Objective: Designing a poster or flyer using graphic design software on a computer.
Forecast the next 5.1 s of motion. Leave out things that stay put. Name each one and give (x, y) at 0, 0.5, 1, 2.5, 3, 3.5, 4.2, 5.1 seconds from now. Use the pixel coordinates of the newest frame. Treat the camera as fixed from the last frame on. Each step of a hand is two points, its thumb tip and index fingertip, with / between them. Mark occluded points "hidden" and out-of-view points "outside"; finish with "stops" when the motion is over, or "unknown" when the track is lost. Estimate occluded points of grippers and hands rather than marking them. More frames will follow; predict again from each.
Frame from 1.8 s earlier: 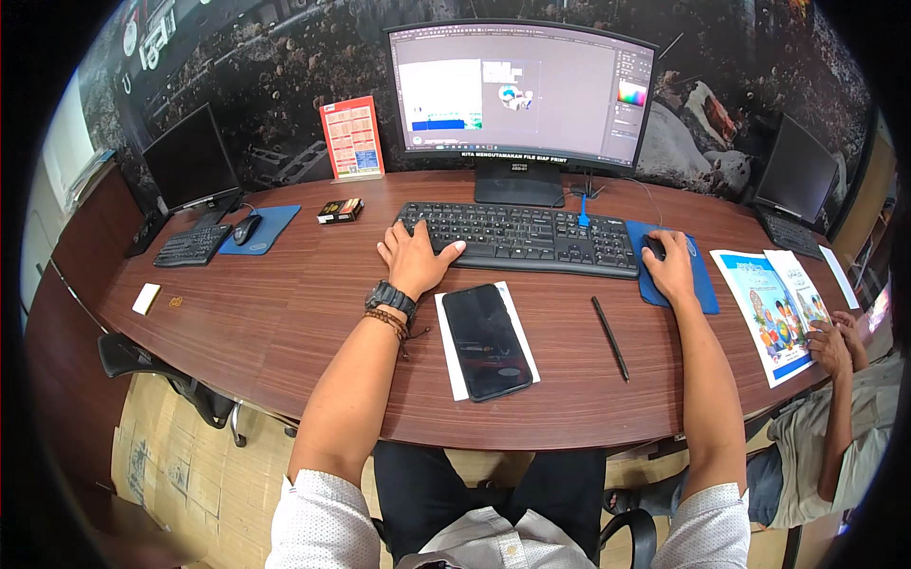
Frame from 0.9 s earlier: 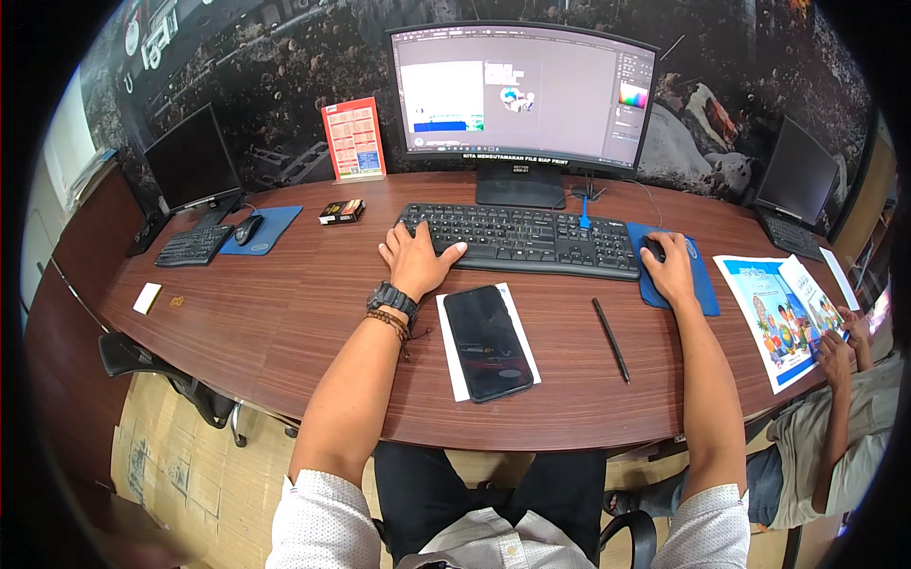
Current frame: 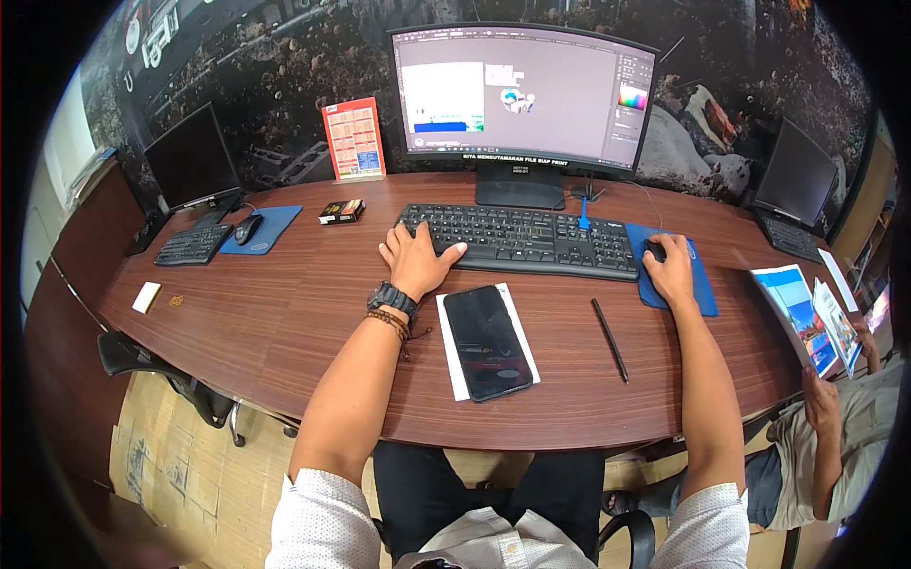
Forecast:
left hand: (463, 248)/(422, 226) (463, 248)/(417, 225) (460, 252)/(403, 238) (464, 253)/(435, 238) (459, 251)/(421, 224) (461, 251)/(422, 225) unknown

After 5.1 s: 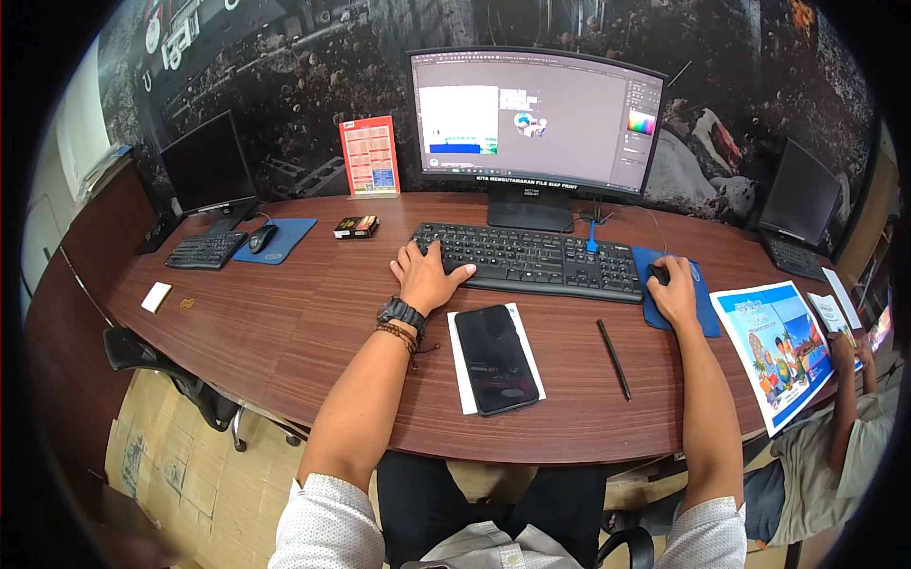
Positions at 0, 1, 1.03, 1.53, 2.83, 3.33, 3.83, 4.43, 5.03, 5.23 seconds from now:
left hand: (473, 270)/(434, 244) (475, 275)/(456, 256) (475, 275)/(458, 256) (470, 266)/(441, 243) (473, 271)/(439, 244) (473, 272)/(459, 257) (471, 268)/(458, 257) (459, 265)/(444, 245) stops

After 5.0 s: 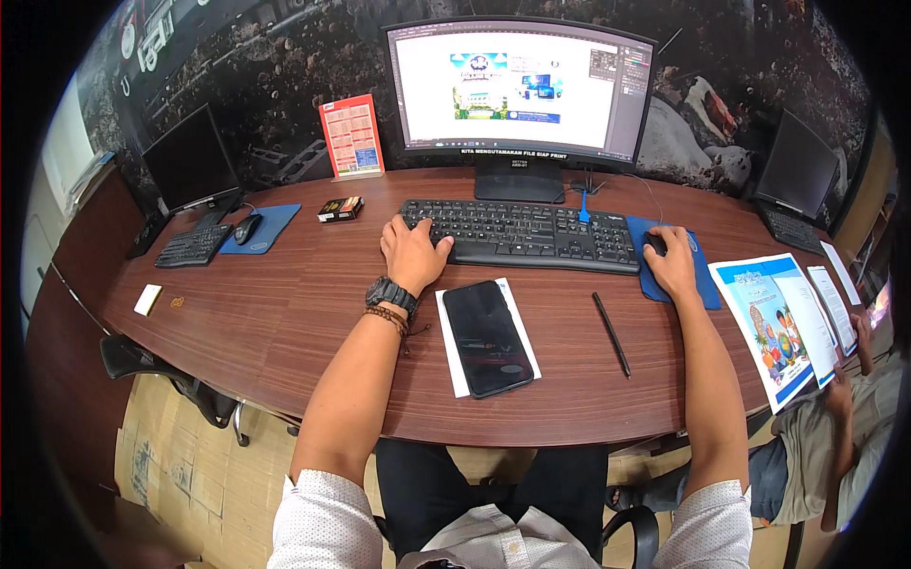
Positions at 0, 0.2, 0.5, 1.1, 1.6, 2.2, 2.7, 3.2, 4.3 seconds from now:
left hand: (447, 241)/(427, 223) (447, 240)/(427, 224) (447, 241)/(427, 225) (447, 240)/(426, 224) (448, 241)/(425, 225) (448, 241)/(422, 227) (448, 241)/(419, 227) (510, 316)/(621, 242) outside

